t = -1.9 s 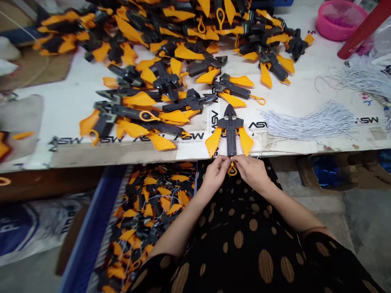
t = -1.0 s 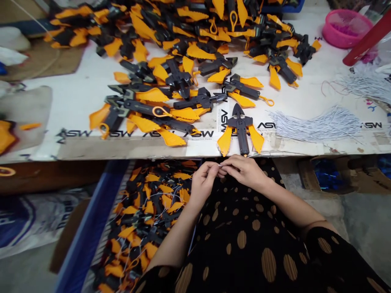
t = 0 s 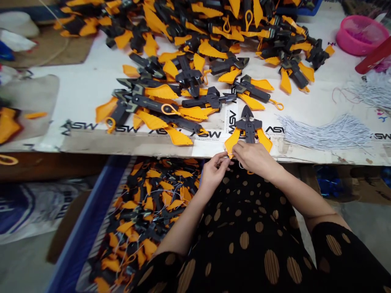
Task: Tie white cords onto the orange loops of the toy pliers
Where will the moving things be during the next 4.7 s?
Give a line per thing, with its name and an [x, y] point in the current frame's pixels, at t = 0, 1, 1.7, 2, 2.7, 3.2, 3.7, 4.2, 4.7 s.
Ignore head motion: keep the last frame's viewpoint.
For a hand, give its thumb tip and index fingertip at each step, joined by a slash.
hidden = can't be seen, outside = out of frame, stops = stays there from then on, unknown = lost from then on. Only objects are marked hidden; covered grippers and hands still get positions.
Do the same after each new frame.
white cord: [232, 160] [226, 160] [220, 168] [224, 165] [228, 169] [231, 167] [232, 166] [231, 164] [226, 168]
left hand: [229, 159]/[229, 154] [222, 161]/[221, 164] [209, 172]/[213, 172] [220, 169]/[226, 166] [228, 169]/[226, 172] [229, 167]/[228, 168] [229, 168]/[230, 169] [228, 169]/[230, 168] [222, 168]/[222, 168]
right hand: [233, 152]/[236, 153] [230, 161]/[226, 153] [222, 170]/[219, 169] [224, 170]/[224, 168] [229, 169]/[230, 170] [231, 170]/[230, 171] [233, 169]/[234, 169] [232, 169]/[232, 170] [228, 169]/[229, 170]

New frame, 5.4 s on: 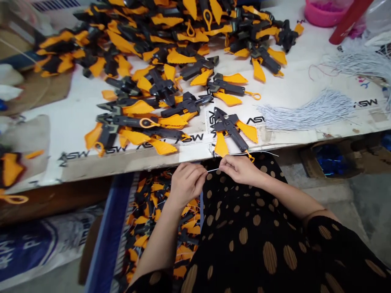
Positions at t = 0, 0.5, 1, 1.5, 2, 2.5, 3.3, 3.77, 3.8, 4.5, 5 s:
white cord: [213, 170] [248, 153] [256, 160] [238, 168] [241, 163] [246, 163] [251, 162] [266, 142] [267, 143] [248, 155] [244, 155]
left hand: [209, 172]/[211, 173] [232, 161]/[232, 149] [243, 154]/[245, 146] [244, 142]/[244, 143] [247, 142]/[246, 144] [253, 139]/[250, 141] [254, 141]/[252, 143] [250, 131]/[253, 125] [249, 131]/[252, 125] [245, 158]/[246, 156] [242, 156]/[244, 159]
right hand: [218, 169]/[220, 171] [252, 154]/[249, 154] [262, 161]/[258, 161] [241, 173]/[235, 170] [262, 143]/[257, 139] [259, 142]/[254, 137] [258, 142]/[253, 138] [289, 131]/[285, 135] [297, 129]/[293, 134] [248, 158]/[246, 157] [248, 156]/[246, 155]

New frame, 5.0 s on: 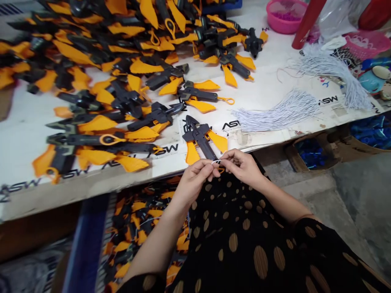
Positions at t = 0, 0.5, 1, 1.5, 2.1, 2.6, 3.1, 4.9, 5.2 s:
black and orange toy pliers: [76, 140] [76, 140] [76, 140] [76, 140] [76, 140] [76, 140] [76, 140] [69, 141] [135, 126]
left hand: [213, 164]/[218, 166] [212, 170]/[221, 168] [219, 167]/[217, 173] [217, 168]/[217, 169] [212, 169]/[215, 168] [214, 169]/[214, 171] [217, 173]/[218, 175] [66, 141]/[71, 135] [137, 141]/[119, 124]
right hand: [220, 163]/[219, 162] [217, 169]/[219, 167] [222, 169]/[220, 172] [218, 169]/[221, 170] [216, 169]/[218, 171] [220, 169]/[223, 171] [220, 171]/[225, 173] [253, 134]/[251, 133] [248, 134]/[246, 135]

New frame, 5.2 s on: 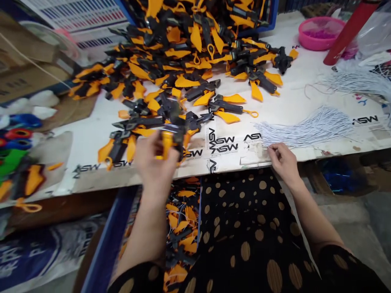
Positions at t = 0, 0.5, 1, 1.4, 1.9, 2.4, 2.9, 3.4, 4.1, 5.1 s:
black and orange toy pliers: [172, 133] [225, 141] [230, 144] [235, 148] [236, 148] stops
white cord: [264, 147] [255, 163] [246, 174] [237, 182] [238, 180] [241, 178] [232, 178] [212, 184] [226, 176] [208, 183]
left hand: [173, 146]/[163, 131] [215, 149]/[215, 144] [220, 173]/[217, 168] [234, 184]/[230, 185] [235, 183]/[235, 178] [235, 182]/[235, 178] [227, 178]/[229, 182] [209, 183]/[213, 188] [220, 174]/[222, 169] [197, 191]/[202, 192]
right hand: [269, 150]/[267, 150] [263, 165]/[259, 162] [239, 183]/[234, 183] [239, 184]/[235, 185] [240, 182]/[238, 182] [240, 180]/[236, 177] [233, 180]/[231, 174] [217, 186]/[211, 184] [224, 171]/[226, 171] [215, 183]/[212, 178]

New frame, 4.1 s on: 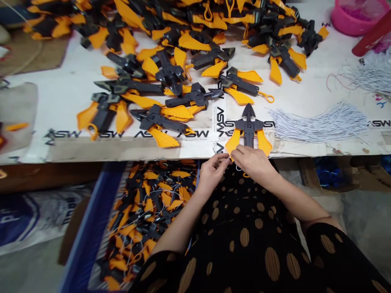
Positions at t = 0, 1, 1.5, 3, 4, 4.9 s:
white cord: [235, 164] [219, 169] [224, 168] [227, 172] [224, 170] [262, 166]
left hand: [229, 160]/[229, 155] [209, 177]/[211, 177] [220, 170]/[223, 169] [223, 171]/[225, 174] [222, 173]/[223, 168] [261, 173]/[266, 158]
right hand: [234, 158]/[235, 158] [226, 170]/[223, 164] [225, 170]/[223, 169] [229, 175]/[229, 177] [226, 170]/[227, 173] [265, 166]/[261, 163]

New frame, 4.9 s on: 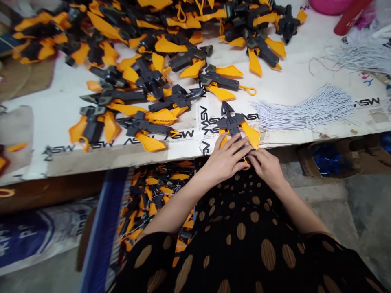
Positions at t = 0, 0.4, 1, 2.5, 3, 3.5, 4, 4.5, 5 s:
black and orange toy pliers: [233, 127] [219, 129] [221, 126] [219, 127] [218, 128] stops
white cord: [247, 159] [247, 159] [228, 174] [259, 149] [238, 160] stops
left hand: [245, 166]/[249, 150] [231, 158]/[235, 149] [232, 149]/[236, 147] [238, 146]/[242, 131] [235, 163]/[237, 167] [232, 164]/[237, 162] [235, 163]/[233, 169] [234, 167]/[233, 168] [230, 167]/[231, 170]
right hand: [250, 158]/[247, 156] [262, 160]/[258, 160] [235, 181]/[231, 174] [293, 139]/[291, 142] [242, 163]/[238, 164] [237, 163]/[235, 163] [238, 165]/[234, 168] [233, 169]/[235, 171] [234, 171]/[235, 172]

